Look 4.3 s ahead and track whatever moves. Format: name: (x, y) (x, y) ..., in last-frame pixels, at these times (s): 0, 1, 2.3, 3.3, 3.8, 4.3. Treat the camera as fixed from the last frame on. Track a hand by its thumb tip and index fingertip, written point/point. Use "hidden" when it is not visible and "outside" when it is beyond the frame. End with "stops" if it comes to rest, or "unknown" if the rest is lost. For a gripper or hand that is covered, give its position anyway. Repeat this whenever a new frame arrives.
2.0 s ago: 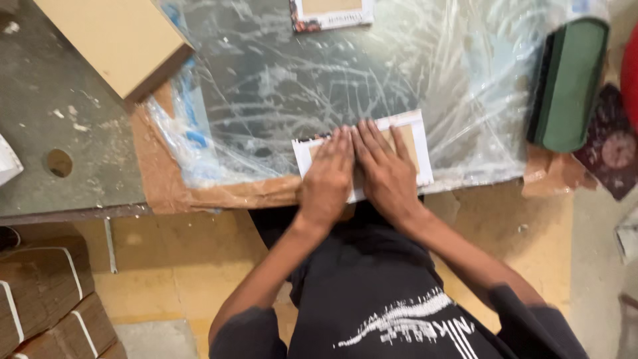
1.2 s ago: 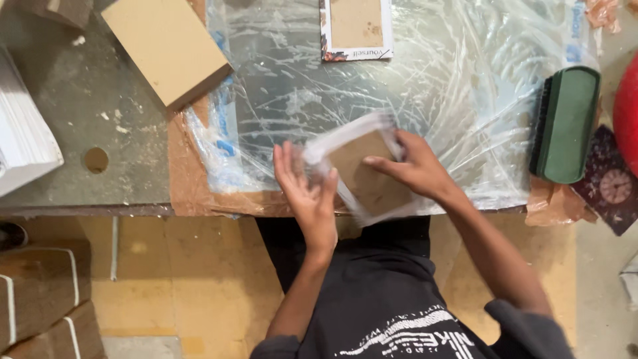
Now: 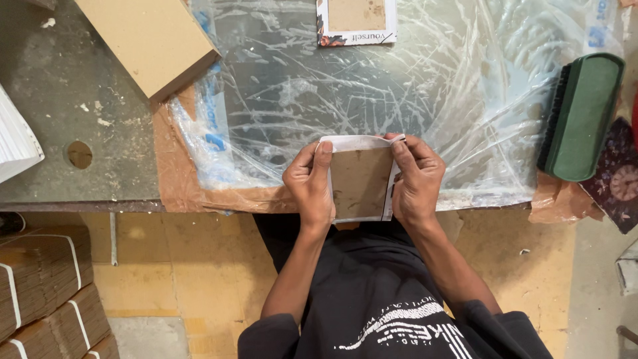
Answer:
cardboard panel wrapped in floral printed paper: (361, 179) (363, 193) (355, 178) (367, 157) (368, 173) (361, 173)
left hand: (325, 146)/(331, 140) (350, 171)/(335, 132) (328, 205)/(278, 178) (359, 149)/(336, 103) (347, 148)/(341, 113) (322, 168)/(337, 136)
right hand: (398, 146)/(393, 140) (379, 157)/(375, 131) (393, 178)/(397, 161) (390, 138)/(388, 111) (378, 138)/(368, 110) (379, 160)/(362, 134)

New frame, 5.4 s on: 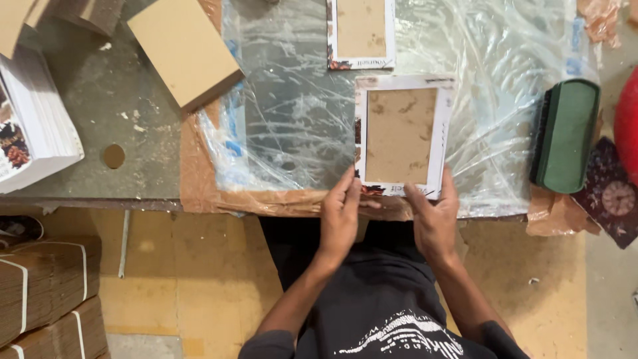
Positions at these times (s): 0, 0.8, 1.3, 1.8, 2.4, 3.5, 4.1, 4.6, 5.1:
cardboard panel wrapped in floral printed paper: (401, 136) outside (379, 18) stops
cardboard panel wrapped in floral printed paper: hidden hidden outside outside (384, 199) (371, 195) (352, 171) (381, 206) (373, 196)
left hand: (357, 178)/(354, 155) (314, 15)/outside outside (349, 27)/(349, 8) (353, 198)/(354, 165) (315, 204)/(321, 181) (341, 209)/(283, 182) (351, 197)/(366, 184) (353, 196)/(351, 173)
right hand: (411, 182)/(423, 152) (363, 49)/(368, 16) (457, 167)/(451, 151) (408, 164)/(444, 115) (415, 177)/(407, 157) (430, 168)/(430, 142) (355, 175)/(366, 139) (401, 201)/(400, 184) (390, 191)/(381, 161)

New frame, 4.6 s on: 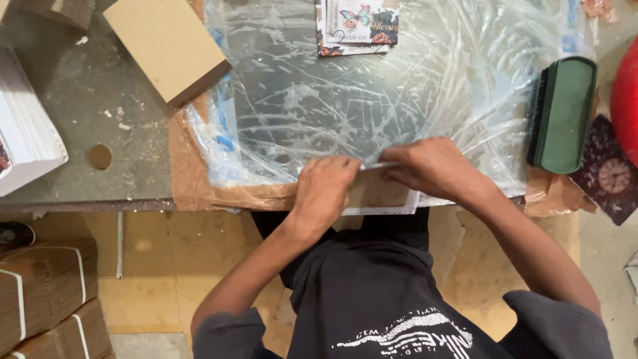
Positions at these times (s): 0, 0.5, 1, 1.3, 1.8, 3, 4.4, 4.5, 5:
cardboard panel wrapped in floral printed paper: (371, 187) (361, 177) (359, 180) (345, 169) (366, 178) (360, 191) (341, 227) (343, 198) (373, 175)
left hand: (340, 180)/(355, 165) (342, 178)/(339, 154) (299, 195)/(299, 181) (297, 176)/(258, 159) (320, 152)/(327, 182) (333, 172)/(336, 141) (348, 221)/(335, 202) (345, 216)/(338, 203) (327, 160)/(341, 172)
right hand: (391, 182)/(389, 165) (379, 171)/(369, 141) (387, 178)/(394, 139) (336, 172)/(354, 139) (415, 143)/(402, 162) (368, 167)/(361, 138) (373, 204)/(352, 188) (374, 192)/(378, 181) (417, 140)/(406, 164)

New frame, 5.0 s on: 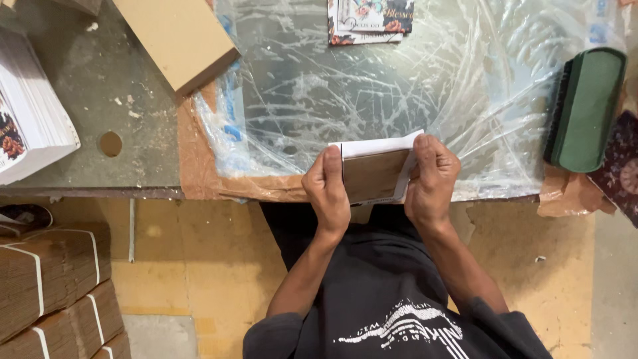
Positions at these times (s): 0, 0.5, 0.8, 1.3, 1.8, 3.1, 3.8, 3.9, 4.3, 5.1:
cardboard panel wrapped in floral printed paper: (377, 172) (366, 163) (367, 171) (362, 165) (362, 168) (360, 32) stops
cardboard panel wrapped in floral printed paper: hidden hidden hidden hidden hidden (339, 11) (372, 170) (371, 165) (366, 164) (368, 170)
left hand: (332, 156)/(345, 168) (360, 149)/(338, 101) (349, 147)/(352, 111) (331, 149)/(350, 127) (338, 204)/(313, 169) (331, 26)/(333, 15) (343, 160)/(344, 138) (339, 150)/(338, 128) (337, 162)/(338, 137) (328, 173)/(330, 146)
right hand: (423, 137)/(412, 161) (387, 143)/(383, 122) (384, 141)/(377, 121) (370, 149)/(364, 124) (433, 153)/(431, 127) (404, 130)/(459, 61) (388, 148)/(382, 129) (387, 138)/(382, 124) (362, 158)/(354, 137) (377, 157)/(370, 139)

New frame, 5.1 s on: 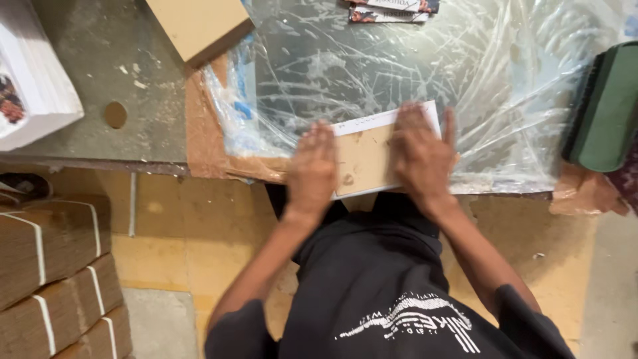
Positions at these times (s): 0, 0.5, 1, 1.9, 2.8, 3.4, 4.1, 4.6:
cardboard panel wrapped in floral printed paper: (379, 152) (378, 151) (392, 138) (382, 158) (373, 154) (371, 156) (383, 162) (372, 155)
left hand: (337, 153)/(341, 125) (303, 163)/(303, 142) (370, 166)/(362, 151) (362, 150)/(347, 128) (350, 151)/(350, 127) (300, 158)/(254, 136) (340, 131)/(339, 162) (363, 137)/(349, 111)
right hand: (389, 138)/(384, 119) (376, 178)/(368, 119) (408, 136)/(406, 121) (410, 138)/(405, 114) (397, 149)/(381, 124) (374, 170)/(372, 115) (433, 126)/(420, 148) (400, 133)/(398, 114)

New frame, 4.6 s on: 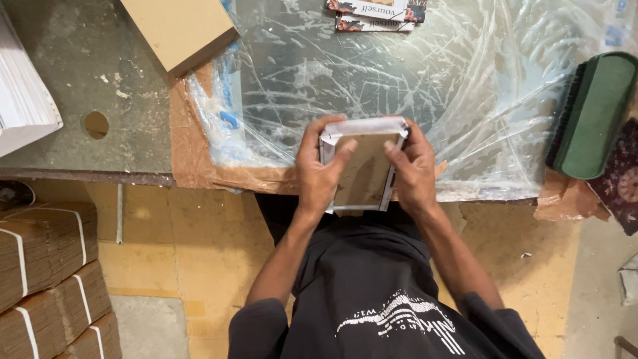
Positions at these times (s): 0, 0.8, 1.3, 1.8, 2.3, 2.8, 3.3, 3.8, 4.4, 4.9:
cardboard panel wrapped in floral printed paper: (363, 166) (368, 183) (363, 177) (346, 188) (365, 170) (360, 160) (362, 170) (360, 164) (360, 172) (378, 146)
left hand: (354, 148)/(341, 122) (329, 152)/(338, 118) (315, 166)/(318, 131) (328, 193)/(297, 178) (317, 151)/(326, 175) (352, 152)/(334, 110) (344, 154)/(331, 111) (328, 148)/(333, 117) (328, 199)/(309, 168) (349, 179)/(336, 150)
right hand: (391, 144)/(388, 124) (386, 153)/(372, 124) (386, 153)/(373, 125) (370, 175)/(372, 172) (418, 143)/(401, 152) (382, 143)/(382, 123) (381, 141)/(374, 118) (375, 153)/(362, 123) (405, 175)/(399, 151) (418, 171)/(412, 145)

